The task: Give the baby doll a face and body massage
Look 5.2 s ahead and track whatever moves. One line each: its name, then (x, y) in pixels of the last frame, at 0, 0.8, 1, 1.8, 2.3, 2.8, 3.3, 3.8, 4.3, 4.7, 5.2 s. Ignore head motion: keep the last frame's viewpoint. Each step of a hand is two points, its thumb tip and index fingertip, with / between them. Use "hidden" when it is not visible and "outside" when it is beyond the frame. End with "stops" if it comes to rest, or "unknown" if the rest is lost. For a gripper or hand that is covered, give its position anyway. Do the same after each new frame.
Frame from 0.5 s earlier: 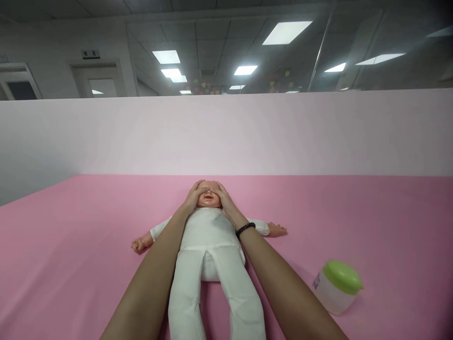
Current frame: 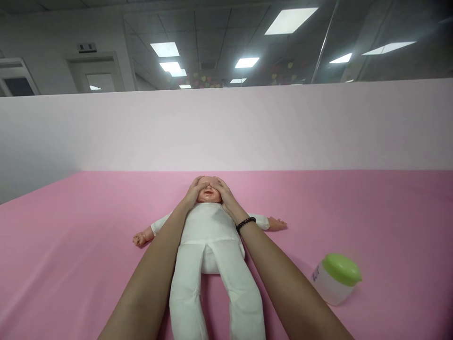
left hand: (207, 182)/(205, 177) (205, 182)/(205, 177) (207, 182)/(205, 177) (206, 182)/(205, 177) (207, 182)/(205, 177) (206, 181)/(205, 177) (206, 186)/(202, 175) (204, 198)/(202, 175) stops
right hand: (211, 183)/(214, 177) (212, 183)/(213, 177) (211, 183)/(213, 178) (211, 183)/(213, 178) (211, 183)/(214, 178) (211, 183)/(214, 178) (209, 190)/(214, 175) (212, 198)/(215, 175) stops

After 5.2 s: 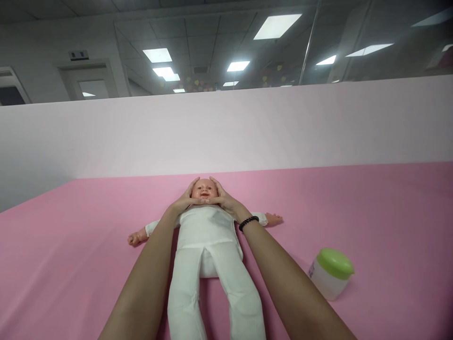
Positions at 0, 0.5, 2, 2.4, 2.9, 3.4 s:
left hand: (204, 201)/(200, 177) (203, 201)/(199, 177) (201, 200)/(199, 178) (203, 199)/(200, 178) (201, 196)/(197, 182) (171, 219)/(169, 215)
right hand: (205, 200)/(210, 178) (205, 201)/(210, 177) (205, 199)/(210, 178) (205, 196)/(210, 177) (206, 195)/(211, 181) (255, 201)/(252, 198)

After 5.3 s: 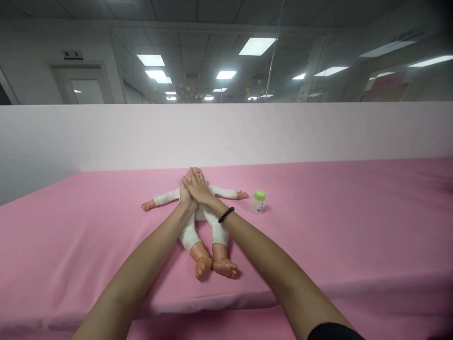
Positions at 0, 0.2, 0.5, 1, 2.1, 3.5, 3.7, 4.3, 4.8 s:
left hand: (199, 175)/(206, 170) (191, 176)/(194, 169) (199, 194)/(203, 187) (197, 195)/(198, 197) (194, 194)/(194, 194) (195, 194)/(192, 195) (196, 194)/(196, 197) (196, 194)/(195, 197) (197, 195)/(192, 189)
right hand: (185, 179)/(191, 169) (191, 185)/(188, 174) (200, 193)/(192, 192) (200, 193)/(204, 195) (199, 194)/(206, 192) (199, 193)/(204, 197) (200, 193)/(198, 198) (200, 194)/(200, 198) (200, 193)/(205, 190)

